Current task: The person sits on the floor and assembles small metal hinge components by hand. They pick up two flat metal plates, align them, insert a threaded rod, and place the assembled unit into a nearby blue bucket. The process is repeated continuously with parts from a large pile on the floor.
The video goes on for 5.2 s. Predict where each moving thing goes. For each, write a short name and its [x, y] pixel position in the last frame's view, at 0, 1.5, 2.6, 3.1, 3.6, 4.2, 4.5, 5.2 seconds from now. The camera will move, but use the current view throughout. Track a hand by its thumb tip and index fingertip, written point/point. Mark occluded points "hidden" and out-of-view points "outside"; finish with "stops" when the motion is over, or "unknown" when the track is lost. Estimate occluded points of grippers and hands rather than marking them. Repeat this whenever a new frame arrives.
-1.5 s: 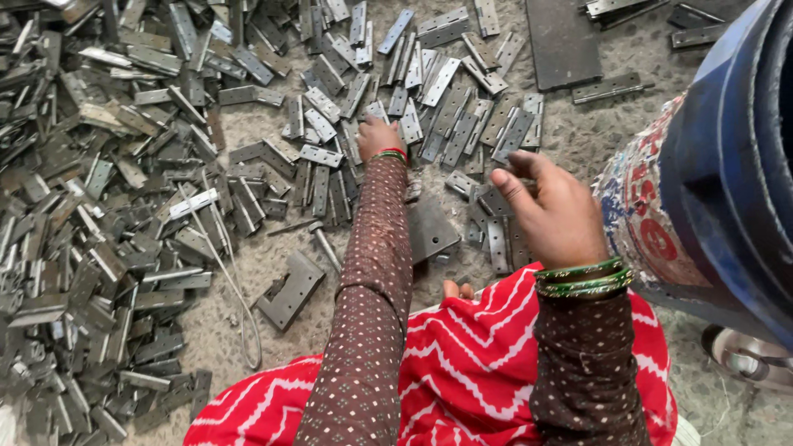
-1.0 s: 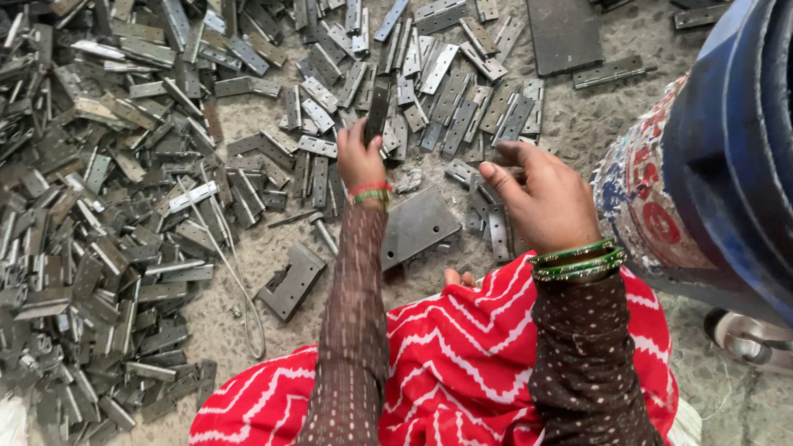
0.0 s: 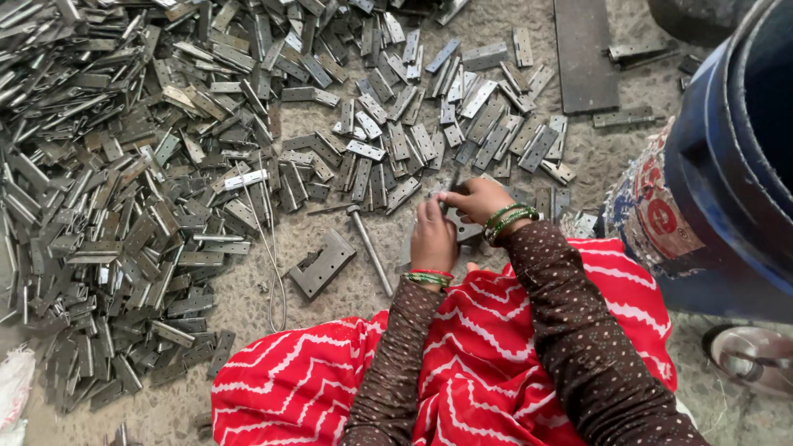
steel butt hinge: [446, 203] [438, 225] [428, 228] [432, 222] [511, 215] hidden hidden hidden
steel butt hinge: hidden hidden hidden hidden hidden [428, 155] [419, 157] [440, 222]
left hand: [446, 220]/[435, 200] [433, 233]/[417, 211] [430, 227]/[421, 219] [433, 230]/[424, 220] [473, 221]/[493, 198] [417, 155]/[413, 156] [413, 174]/[413, 164] [432, 239]/[430, 218]
right hand: [442, 196]/[453, 207] [455, 209]/[445, 214] [528, 147]/[514, 148] [545, 135]/[532, 131] [537, 136]/[526, 131] [521, 142]/[514, 136] [514, 146]/[509, 139] [501, 163]/[500, 159]

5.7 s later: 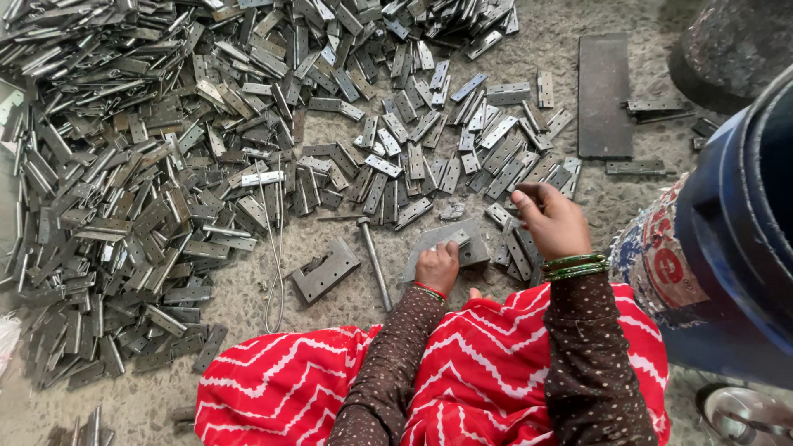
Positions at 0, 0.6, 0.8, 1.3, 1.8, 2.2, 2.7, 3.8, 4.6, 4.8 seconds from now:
steel butt hinge: [454, 240] [450, 242] [447, 241] [501, 227] hidden hidden hidden hidden hidden hidden
steel hinge with brassy leaf: hidden hidden hidden hidden hidden hidden [408, 164] [442, 229] [452, 225] [470, 218]
left hand: [447, 249]/[447, 248] [455, 248]/[448, 233] [451, 248]/[443, 234] [484, 228]/[502, 210] [422, 181]/[418, 181] [439, 186]/[422, 184] [420, 183]/[417, 181] [437, 239]/[434, 220] [452, 249]/[438, 227] [461, 245]/[452, 221]
right hand: [516, 196]/[519, 191] [509, 203]/[517, 197] [512, 199]/[519, 194] [525, 193]/[535, 186] [517, 191]/[527, 183] [508, 199]/[519, 189] [510, 198]/[520, 191] [507, 208]/[519, 204] [466, 231]/[483, 233] [459, 231]/[472, 242]

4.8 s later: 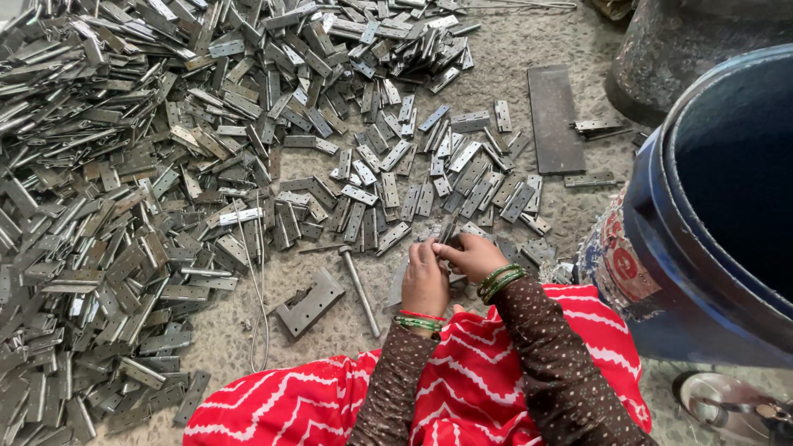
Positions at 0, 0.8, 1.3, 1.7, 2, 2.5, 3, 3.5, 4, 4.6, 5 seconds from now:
steel hinge with brassy leaf: [445, 234] [436, 236] [417, 258] [424, 258] [487, 254] hidden hidden hidden hidden hidden hidden
dull grey steel hinge: [390, 190] [390, 190] [390, 190] [390, 190] [390, 190] [389, 181] [402, 203] [443, 229] [435, 234] stops
left hand: [438, 260]/[428, 238] [402, 247]/[402, 228] [420, 260]/[417, 248] [425, 262]/[420, 253] [462, 262]/[479, 250] [405, 201]/[391, 194] [399, 211]/[401, 214] [443, 258]/[444, 234] [425, 255]/[430, 238] [422, 241]/[419, 230] [412, 241]/[416, 242]
right hand: [435, 247]/[448, 257] [458, 232]/[448, 232] [467, 217]/[465, 240] [480, 207]/[483, 218] [523, 186]/[516, 188] [504, 193]/[499, 192] [481, 209]/[483, 207] [454, 232]/[447, 233] [452, 234]/[440, 233] [449, 234]/[440, 231] [450, 241]/[440, 235]

